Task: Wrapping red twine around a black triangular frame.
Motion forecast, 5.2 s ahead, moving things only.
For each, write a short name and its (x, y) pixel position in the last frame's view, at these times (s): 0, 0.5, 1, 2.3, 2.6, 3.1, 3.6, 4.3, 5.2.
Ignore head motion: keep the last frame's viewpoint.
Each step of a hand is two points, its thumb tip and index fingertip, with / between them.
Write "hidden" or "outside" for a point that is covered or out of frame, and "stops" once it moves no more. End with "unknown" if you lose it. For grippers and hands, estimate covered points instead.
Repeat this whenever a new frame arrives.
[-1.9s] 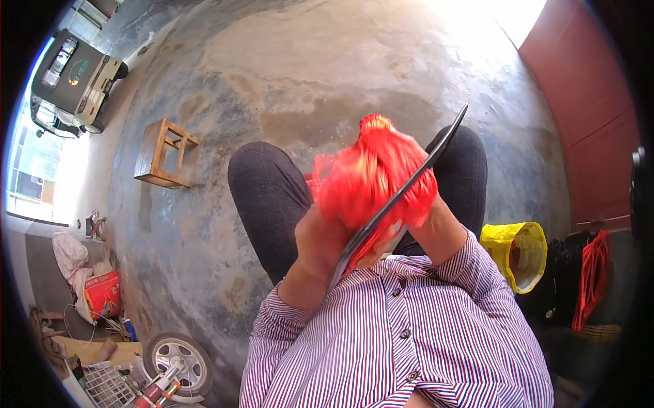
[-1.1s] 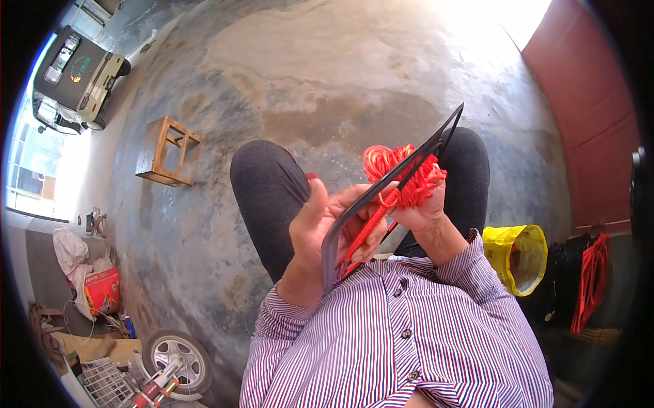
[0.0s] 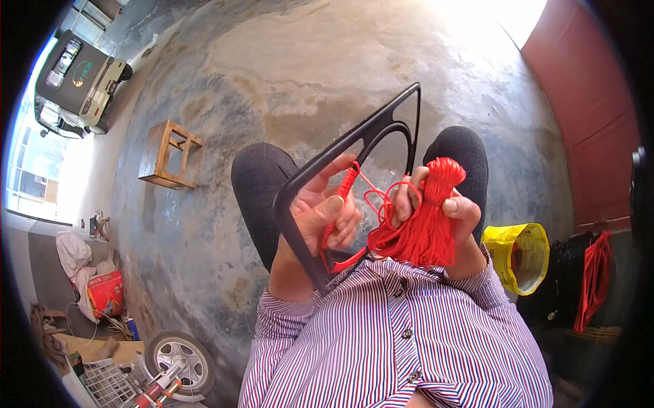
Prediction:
black triangular frame: (349, 184) (324, 181) (356, 168) (404, 203) (356, 184) (313, 186) (311, 185) (348, 165) (349, 183)
red twine bundle: (425, 216) (453, 165) (362, 215) (373, 205) (409, 192) (488, 213) (460, 182) (363, 210) (417, 199)
left hand: (338, 199)/(350, 158) (293, 188)/(311, 156) (306, 178)/(358, 160) (311, 179)/(358, 166) (278, 182)/(362, 172) (277, 187)/(296, 149) (287, 180)/(303, 152) (331, 187)/(361, 163) (280, 181)/(359, 168)
right hand: (454, 201)/(422, 193) (474, 144)/(459, 133) (355, 202)/(366, 172) (395, 157)/(365, 155) (428, 157)/(405, 159) (522, 168)/(495, 187) (487, 155)/(466, 149) (402, 177)/(385, 168) (438, 156)/(410, 161)

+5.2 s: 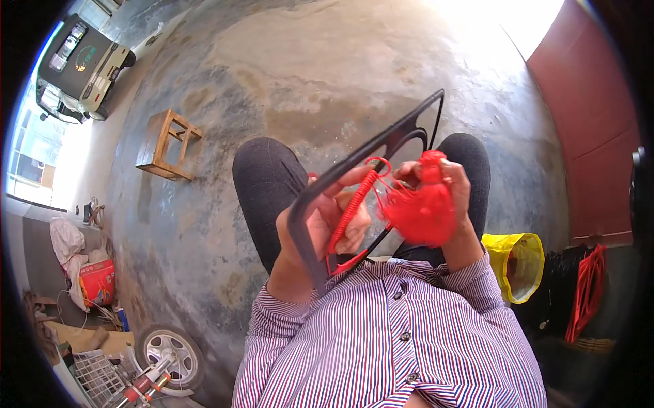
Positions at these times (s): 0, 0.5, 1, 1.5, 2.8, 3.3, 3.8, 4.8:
black triangular frame: (360, 184) (309, 184) (314, 186) (368, 167) (347, 184) (325, 187) (328, 185) (421, 215)
red twine bundle: (421, 204) (488, 229) (464, 205) (376, 213) (444, 208) (451, 226) (394, 202) (389, 207)
left hand: (290, 177)/(370, 169) (270, 184)/(289, 155) (283, 180)/(303, 148) (331, 188)/(374, 169) (306, 185)/(356, 156) (300, 181)/(316, 146) (309, 186)/(327, 153) (344, 184)/(372, 165)
right hand: (444, 162)/(417, 166) (523, 175)/(501, 190) (485, 161)/(468, 171) (370, 195)/(384, 172) (479, 167)/(454, 181) (476, 175)/(440, 194) (423, 191)/(398, 166) (406, 158)/(371, 158)

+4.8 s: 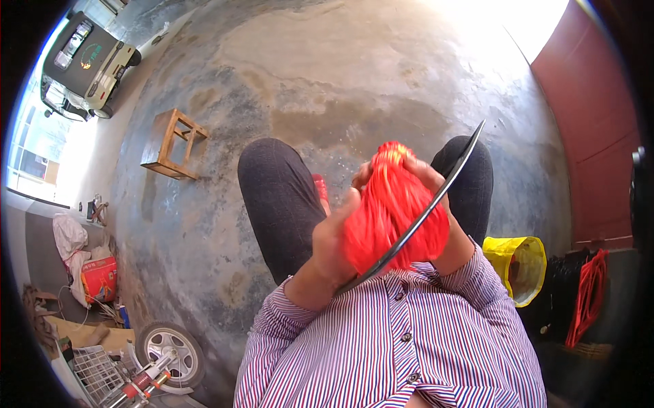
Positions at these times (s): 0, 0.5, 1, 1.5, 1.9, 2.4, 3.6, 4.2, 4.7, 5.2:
black triangular frame: (424, 216) (369, 187) (368, 187) (348, 187) (351, 187) (358, 183) (367, 179) stops
red twine bundle: (392, 209) (445, 195) (449, 212) (426, 218) (424, 216) (390, 208) (395, 199) stops
left hand: (348, 186)/(376, 167) (334, 193)/(382, 167) (354, 200)/(374, 159) (328, 186)/(350, 150) (331, 189)/(353, 154) (344, 197)/(365, 160) (351, 190)/(374, 164) (350, 182)/(372, 165) (351, 178)/(368, 171) (355, 184)/(369, 173)
right hand: (409, 160)/(375, 160) (483, 154)/(457, 164) (472, 160)/(450, 179) (445, 181)/(418, 184) (438, 182)/(416, 184) (385, 179)/(373, 180) (377, 183)/(378, 178) unknown

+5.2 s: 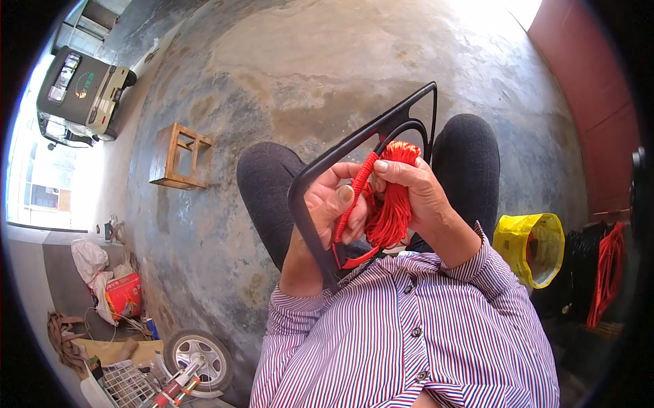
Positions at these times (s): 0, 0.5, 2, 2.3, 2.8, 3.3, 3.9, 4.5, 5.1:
black triangular frame: (360, 177) (365, 179) (371, 176) (368, 176) (367, 177) (370, 177) (375, 177) stops
left hand: (345, 183)/(363, 168) (351, 185)/(368, 167) (357, 186)/(374, 169) (355, 190)/(372, 170) (354, 191)/(367, 168) (358, 192)/(370, 168) (363, 188)/(376, 167) unknown
right hand: (381, 162)/(379, 171) (384, 164)/(385, 173) (393, 157)/(389, 175) (391, 160)/(388, 178) (389, 161)/(386, 180) (393, 163)/(389, 181) (395, 162)/(392, 178) stops

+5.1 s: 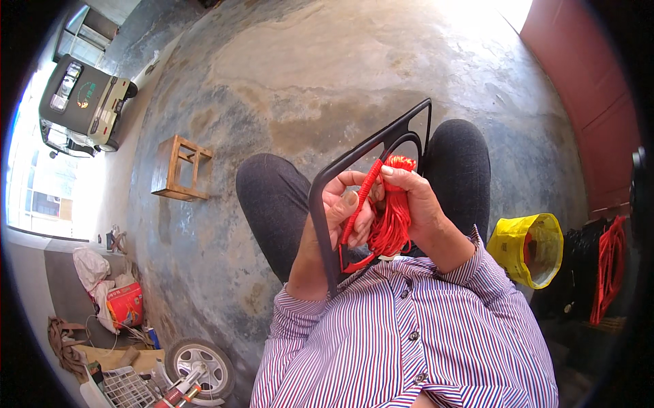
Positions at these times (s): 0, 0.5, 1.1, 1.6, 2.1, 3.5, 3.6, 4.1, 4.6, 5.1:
left hand: (350, 190)/(369, 175) (352, 191)/(372, 169) (355, 198)/(371, 168) (356, 198)/(370, 167) (359, 198)/(371, 170) stops

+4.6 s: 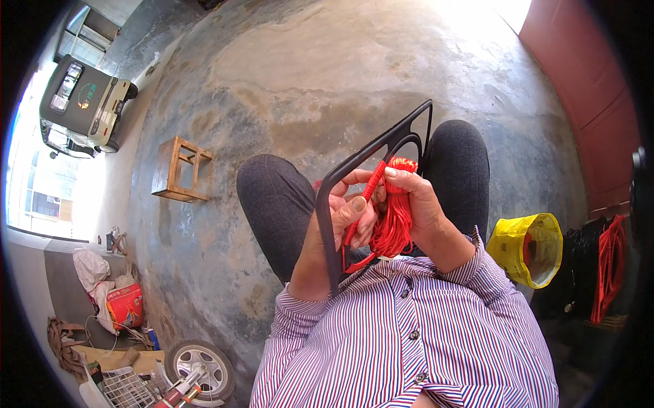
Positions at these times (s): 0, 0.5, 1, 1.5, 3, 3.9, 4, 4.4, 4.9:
black triangular frame: (369, 184) (371, 183) (370, 183) (370, 184) (360, 191) (333, 188) (332, 186) (337, 187) (343, 189)
red twine bundle: (394, 208) (397, 208) (395, 209) (395, 209) (387, 219) (365, 223) (365, 223) (367, 226) (371, 229)
left hand: (360, 197)/(372, 174) (363, 197)/(374, 173) (361, 198)/(370, 170) (363, 197)/(374, 172) (349, 210)/(365, 174) (317, 190)/(325, 183) (311, 187)/(325, 173) (322, 213)/(332, 187) (328, 215)/(332, 188)
right hand: (388, 168)/(383, 184) (390, 169)/(385, 185) (389, 169)/(385, 184) (388, 169)/(383, 184) (380, 178)/(377, 195) (345, 196)/(345, 202) (345, 195)/(343, 201) (353, 193)/(349, 209) (358, 192)/(354, 211)

